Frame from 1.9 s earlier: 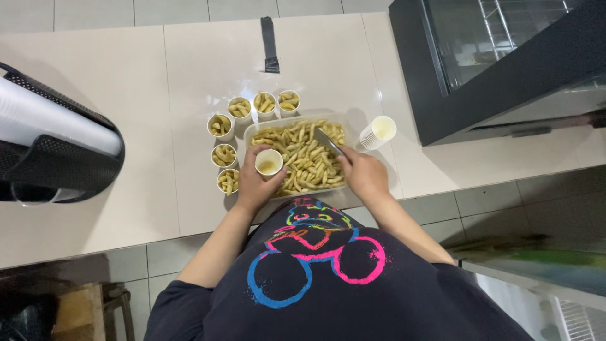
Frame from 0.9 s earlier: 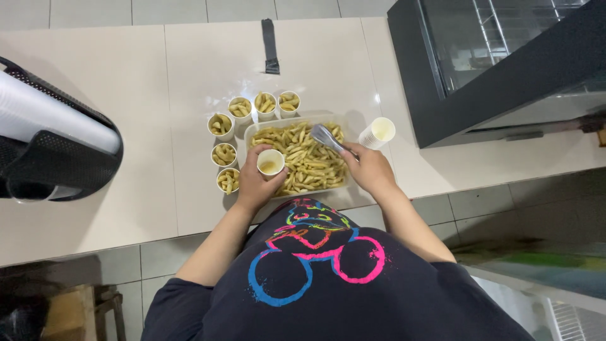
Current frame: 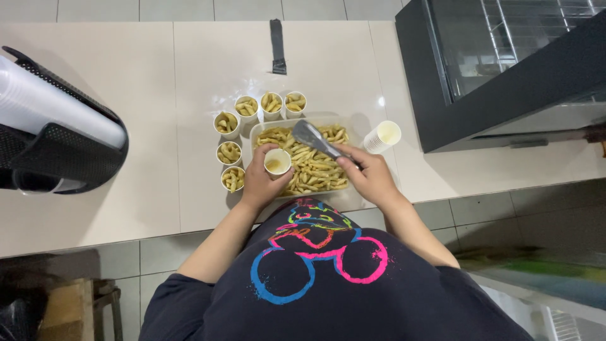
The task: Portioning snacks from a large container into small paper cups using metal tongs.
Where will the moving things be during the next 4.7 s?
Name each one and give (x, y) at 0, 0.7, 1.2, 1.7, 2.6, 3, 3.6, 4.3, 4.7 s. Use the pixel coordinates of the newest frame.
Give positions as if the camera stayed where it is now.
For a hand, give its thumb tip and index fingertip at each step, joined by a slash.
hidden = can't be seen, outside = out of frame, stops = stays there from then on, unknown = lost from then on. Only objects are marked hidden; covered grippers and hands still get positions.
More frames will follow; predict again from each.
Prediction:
metal tongs: (320, 143) (339, 173) (356, 178) (327, 186) (331, 154) (348, 135) (325, 170) (307, 189) (304, 189)
right hand: (341, 160)/(338, 146) (355, 177)/(358, 171) (373, 179)/(372, 176) (344, 185)/(339, 179) (342, 169)/(344, 160) (360, 152)/(362, 142) (345, 176)/(339, 169) (325, 189)/(317, 180) (323, 187)/(318, 179)

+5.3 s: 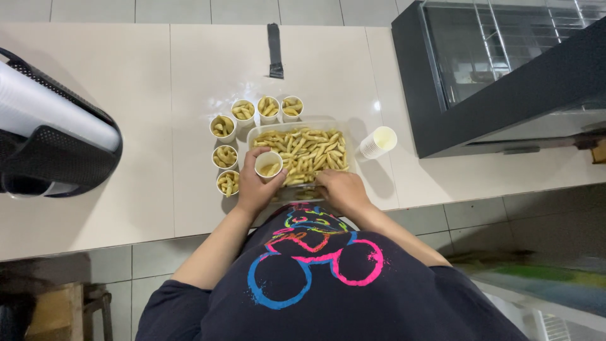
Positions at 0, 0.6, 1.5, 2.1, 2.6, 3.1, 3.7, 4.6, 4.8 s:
metal tongs: (305, 186) (310, 170) (319, 148) (325, 159) (303, 152) (318, 151) (304, 170) (312, 179) (333, 153)
right hand: (320, 189)/(319, 185) (322, 180)/(328, 174) (336, 163)/(333, 154) (331, 173)/(331, 164) (317, 168)/(315, 152) (327, 164)/(327, 152) (315, 184)/(311, 169) (334, 187)/(330, 184) (345, 173)/(346, 166)

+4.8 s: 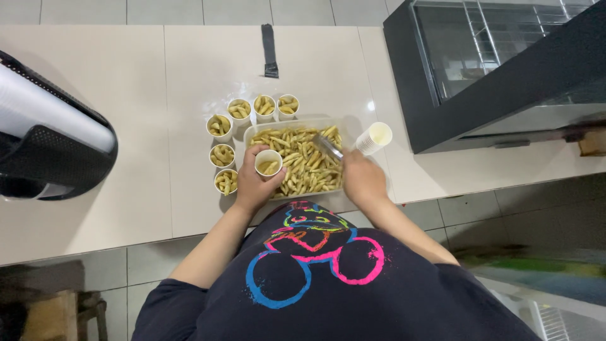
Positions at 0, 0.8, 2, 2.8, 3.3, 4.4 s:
metal tongs: (330, 149) (346, 141) (304, 162) (331, 161) (327, 149) (295, 165)
right hand: (343, 168)/(343, 161) (352, 160)/(356, 153) (319, 174)/(319, 162) (346, 162)/(350, 170) (343, 153)/(351, 162) (309, 168)/(314, 171)

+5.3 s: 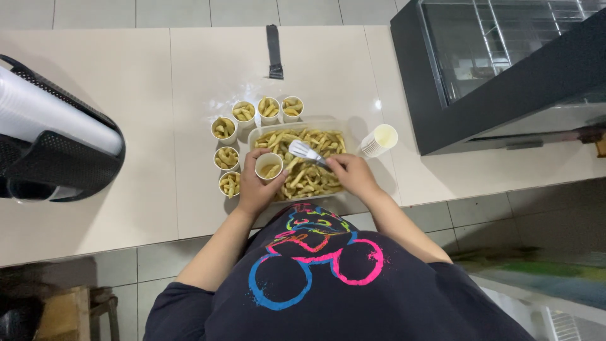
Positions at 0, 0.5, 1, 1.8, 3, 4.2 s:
metal tongs: (311, 155) (339, 140) (335, 168) (312, 174) (308, 167) (336, 182)
right hand: (328, 163)/(328, 164) (350, 156)/(357, 146) (348, 169)/(354, 172) (329, 172)/(336, 175) (324, 171)/(329, 174) (346, 183)/(367, 185)

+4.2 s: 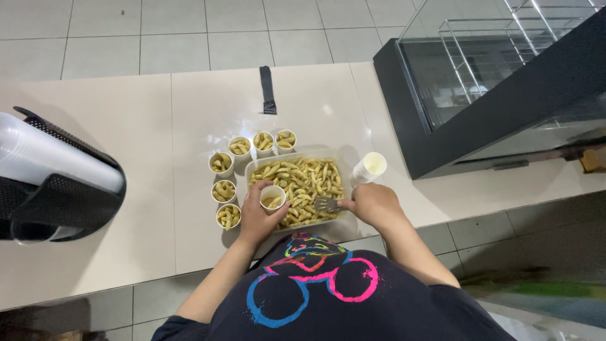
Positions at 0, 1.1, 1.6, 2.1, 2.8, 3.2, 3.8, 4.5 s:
metal tongs: (329, 205) (313, 179) (336, 202) (331, 198) (296, 201) (304, 197) (326, 178) (326, 209)
right hand: (339, 205)/(360, 206) (327, 184)/(334, 185) (345, 202)/(361, 202) (341, 198)/(357, 202) (307, 203)/(314, 208) (313, 191)/(314, 203) (342, 175)/(334, 189) (339, 207)/(352, 202)

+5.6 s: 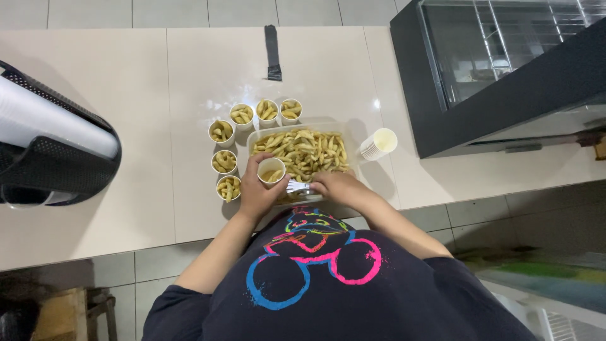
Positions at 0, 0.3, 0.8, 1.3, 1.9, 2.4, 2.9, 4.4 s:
metal tongs: (301, 188) (298, 182) (306, 174) (326, 159) (338, 149) (321, 136) (301, 160) (331, 149)
right hand: (312, 187)/(316, 187) (305, 181)/(311, 188) (320, 167)/(321, 179) (339, 155)/(340, 171) (356, 154)/(355, 166) (335, 152)/(335, 139) (326, 165)/(314, 154) (351, 163)/(350, 150)

